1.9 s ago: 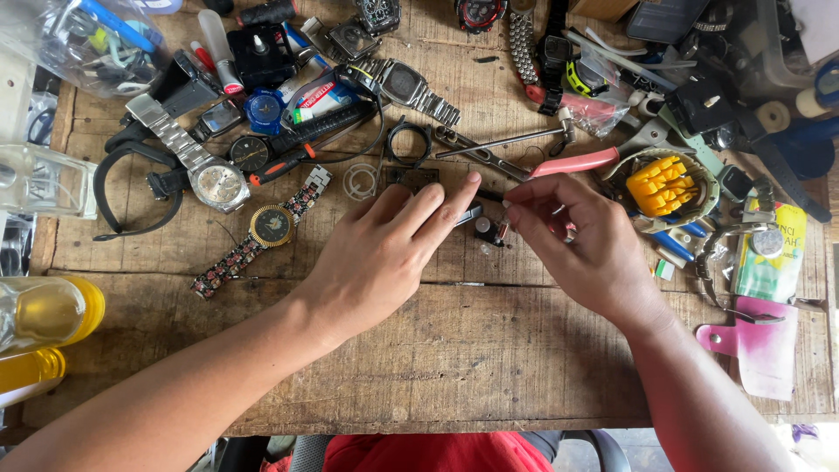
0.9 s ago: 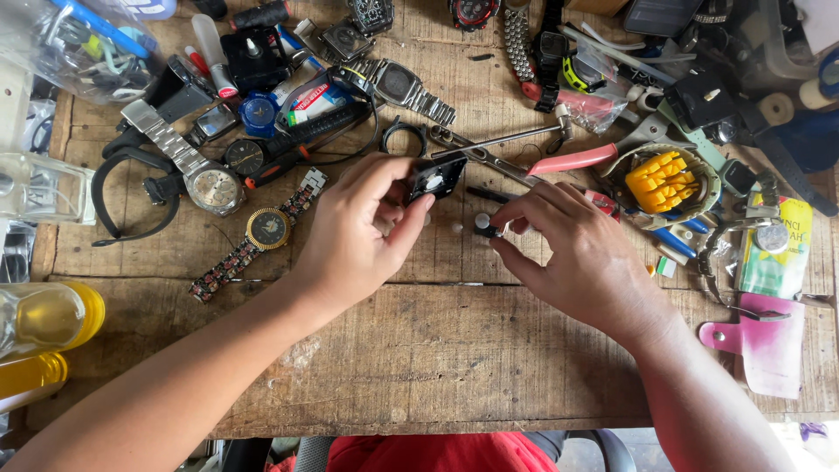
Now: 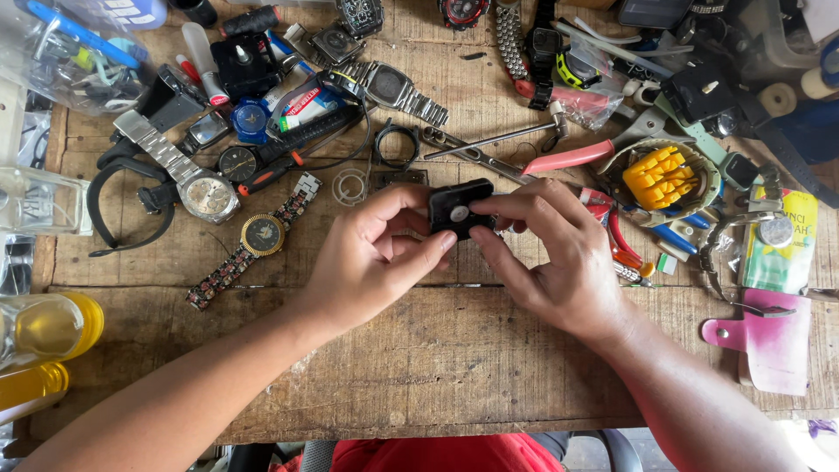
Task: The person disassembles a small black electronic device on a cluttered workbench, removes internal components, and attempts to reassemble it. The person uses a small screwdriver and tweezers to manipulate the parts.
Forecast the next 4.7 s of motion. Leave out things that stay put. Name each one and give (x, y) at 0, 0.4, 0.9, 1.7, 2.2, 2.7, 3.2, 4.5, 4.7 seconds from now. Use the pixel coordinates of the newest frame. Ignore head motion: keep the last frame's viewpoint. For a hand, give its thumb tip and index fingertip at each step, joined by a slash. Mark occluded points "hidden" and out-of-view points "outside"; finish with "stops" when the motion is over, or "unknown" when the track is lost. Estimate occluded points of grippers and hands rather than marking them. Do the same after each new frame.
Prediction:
black square clock movement case: (461, 210) (471, 209) (474, 209) (469, 201) (465, 198) (458, 193) (468, 206) (456, 204) (460, 206)
white plastic gear with shaft: (459, 212) (468, 214) (478, 216) (525, 192) (516, 200) (525, 186) (472, 211) (488, 224) (484, 213)
left hand: (450, 247)/(451, 222) (458, 251)/(466, 222) (460, 256)/(463, 202) (450, 244)/(444, 202) (448, 242)/(440, 210) (443, 238)/(438, 209) (455, 251)/(450, 221) (449, 242)/(437, 220) (450, 247)/(439, 221)
right hand: (478, 232)/(478, 207) (482, 220)/(488, 212) (475, 226)/(492, 214) (531, 207)/(551, 183) (518, 222)/(543, 190) (527, 201)/(547, 175) (472, 223)/(485, 203) (489, 244)/(500, 221) (483, 222)/(497, 204)

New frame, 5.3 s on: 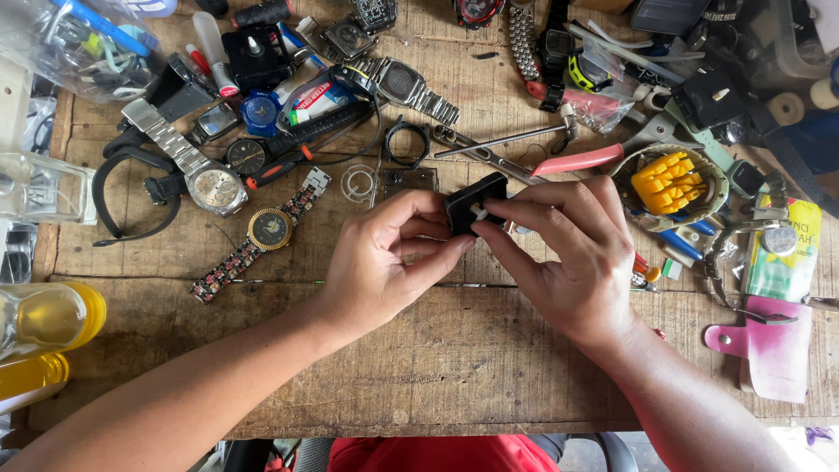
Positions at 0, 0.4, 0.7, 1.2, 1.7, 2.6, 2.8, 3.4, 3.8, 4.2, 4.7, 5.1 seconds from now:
black square clock movement case: (476, 206) (481, 211) (484, 216) (466, 200) (439, 170) (437, 170) (443, 177) (452, 188) (452, 189) (455, 189) (461, 195) (463, 197)
white plastic gear with shaft: (478, 211) (480, 212) (482, 218) (465, 199) (438, 170) (436, 169) (443, 175) (451, 187) (451, 188) (453, 188) (458, 194) (460, 196)
tiny metal contact strip: hidden hidden hidden hidden hidden hidden (526, 174) (524, 176) (514, 191) (492, 198) (486, 203) (502, 199)
left hand: (467, 248)/(453, 229) (469, 253)/(457, 230) (470, 253)/(466, 224) (463, 253)/(460, 166) (439, 222)/(433, 137) (438, 219)/(431, 134) (445, 224)/(439, 141) (454, 235)/(448, 154) (454, 235)/(448, 154) (456, 235)/(450, 155) (458, 239)/(459, 164) (453, 240)/(458, 168)
right hand: (480, 221)/(492, 205) (479, 219)/(519, 204) (503, 211)/(521, 185) (534, 203)/(531, 181) (496, 244)/(500, 216) (501, 194)/(502, 185) (539, 187)/(545, 181) (534, 189)/(521, 163) (526, 198)/(527, 189) (505, 214)/(512, 198) (500, 213)/(504, 203) (512, 216)/(520, 196)

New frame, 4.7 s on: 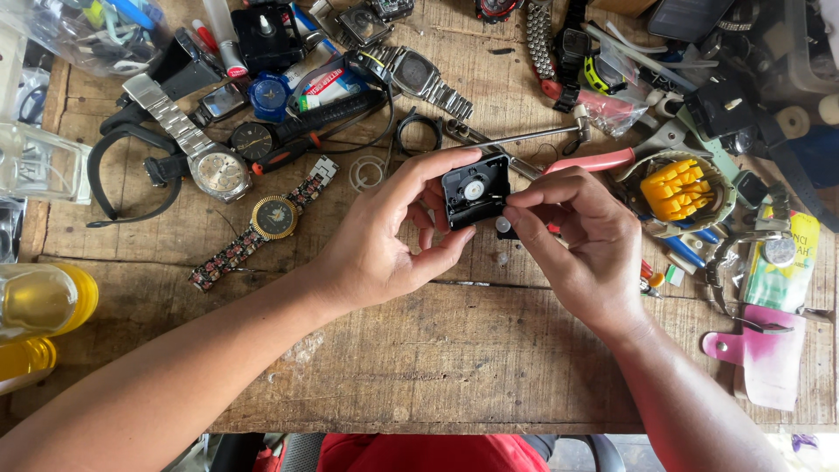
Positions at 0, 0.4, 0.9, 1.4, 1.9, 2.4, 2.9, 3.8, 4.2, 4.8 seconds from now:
black square clock movement case: (476, 191) (478, 193) (476, 192) (476, 194) (473, 197) (473, 199) (474, 201) (479, 206) (484, 209) (491, 218)
white plastic gear with shaft: (473, 190) (475, 192) (473, 189) (473, 193) (471, 197) (471, 200) (472, 200) (475, 205) (479, 209) (486, 218)
tiny metal contact strip: (498, 201) (516, 197) (512, 193) (513, 193) (512, 190) (505, 197) (507, 197) (510, 198) (509, 202) (516, 207)
left hand: (470, 236)/(477, 159) (464, 237)/(476, 163) (468, 233)/(476, 161) (471, 239)/(473, 161) (475, 246)/(463, 165) (475, 246)/(465, 170) (472, 249)/(466, 175) (475, 255)/(470, 181) (480, 257)/(473, 194) (487, 263)/(479, 210)
right hand: (512, 212)/(517, 202) (526, 215)/(535, 196) (524, 203)/(519, 185) (524, 205)/(531, 199) (521, 203)/(534, 201) (515, 207)/(523, 199) (515, 208)/(520, 204) (516, 208)/(526, 210) (520, 211)/(528, 210) (521, 219)/(534, 221)

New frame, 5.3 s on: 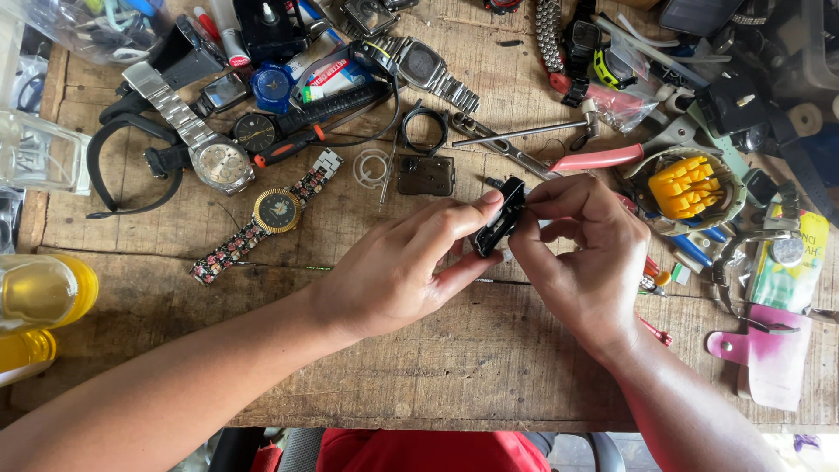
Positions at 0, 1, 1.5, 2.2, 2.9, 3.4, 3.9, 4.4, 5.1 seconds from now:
left hand: (494, 265)/(488, 212) (491, 264)/(481, 177) (491, 260)/(485, 169) (491, 260)/(482, 168) (493, 269)/(479, 173) (496, 284)/(486, 183) (496, 282)/(480, 187) (497, 274)/(484, 217) (493, 261)/(494, 186)
right hand: (525, 220)/(536, 220) (533, 207)/(532, 195) (544, 209)/(529, 194) (548, 208)/(526, 196) (537, 208)/(523, 199) (538, 215)/(524, 208) (540, 221)/(549, 209) (533, 220)/(555, 217) (523, 232)/(547, 222)

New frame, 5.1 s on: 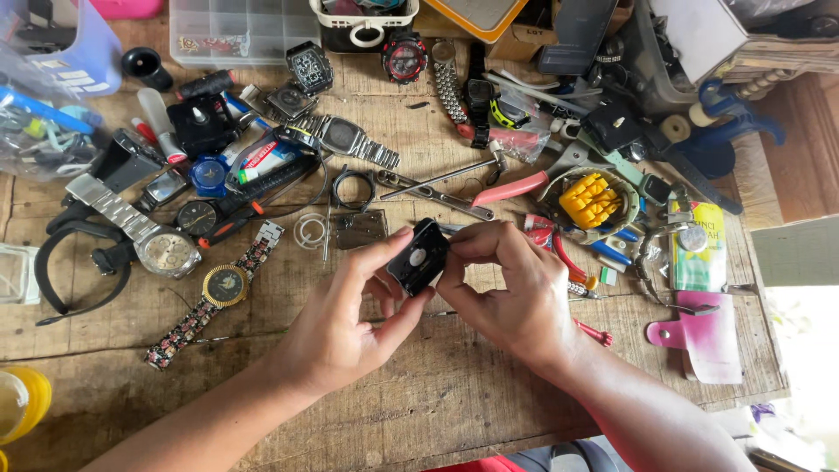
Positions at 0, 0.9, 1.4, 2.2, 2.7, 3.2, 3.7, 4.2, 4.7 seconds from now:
black square clock movement case: (419, 258) (391, 284) (392, 285) (388, 280) (386, 281) (385, 278) (385, 279) (383, 280) (378, 268)
left hand: (422, 300)/(405, 236) (409, 271)/(427, 253) (408, 270)/(429, 247) (401, 276)/(420, 256) (393, 279)/(418, 263) (399, 279)/(423, 253) (381, 281)/(416, 245) (383, 281)/(416, 236) (373, 267)/(411, 233)
right hand: (445, 269)/(461, 257) (427, 264)/(419, 266) (427, 265)/(422, 267) (428, 265)/(423, 267) (421, 266)/(415, 265) (423, 261)/(418, 257) (421, 258)/(421, 261) (416, 262)/(410, 267) (428, 263)/(414, 246)

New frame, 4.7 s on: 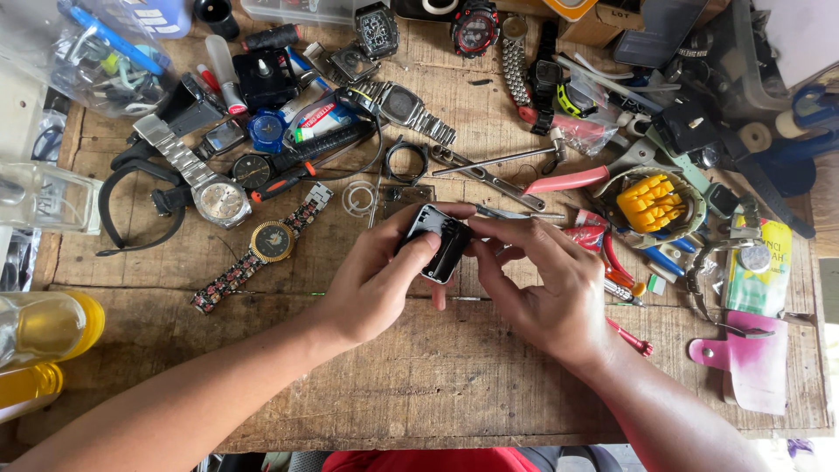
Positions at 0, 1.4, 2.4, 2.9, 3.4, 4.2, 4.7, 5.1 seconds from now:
black square clock movement case: (435, 244) (413, 216) (375, 206) (409, 236) (372, 220) (380, 224) (374, 219) (375, 219)
white plastic gear with shaft: hidden (407, 216) (373, 206) (408, 236) (372, 220) (378, 224) (373, 219) (374, 217)
small coil assembly with white rotor: hidden (496, 244) (496, 244) (496, 244) (495, 244) (519, 225) (525, 217) (508, 236)
left hand: (433, 242)/(472, 212) (386, 182)/(441, 178) (315, 166)/(410, 149) (366, 180)/(444, 208) (310, 170)/(402, 184) (327, 172)/(408, 190) (322, 172)/(399, 180) (322, 171)/(400, 182)
right hand: (486, 245)/(476, 226) (511, 244)/(496, 228) (469, 236)/(464, 228) (533, 240)/(527, 236) (501, 250)/(499, 236) (518, 238)/(508, 213) (521, 226)/(521, 206) (488, 249)/(489, 223)

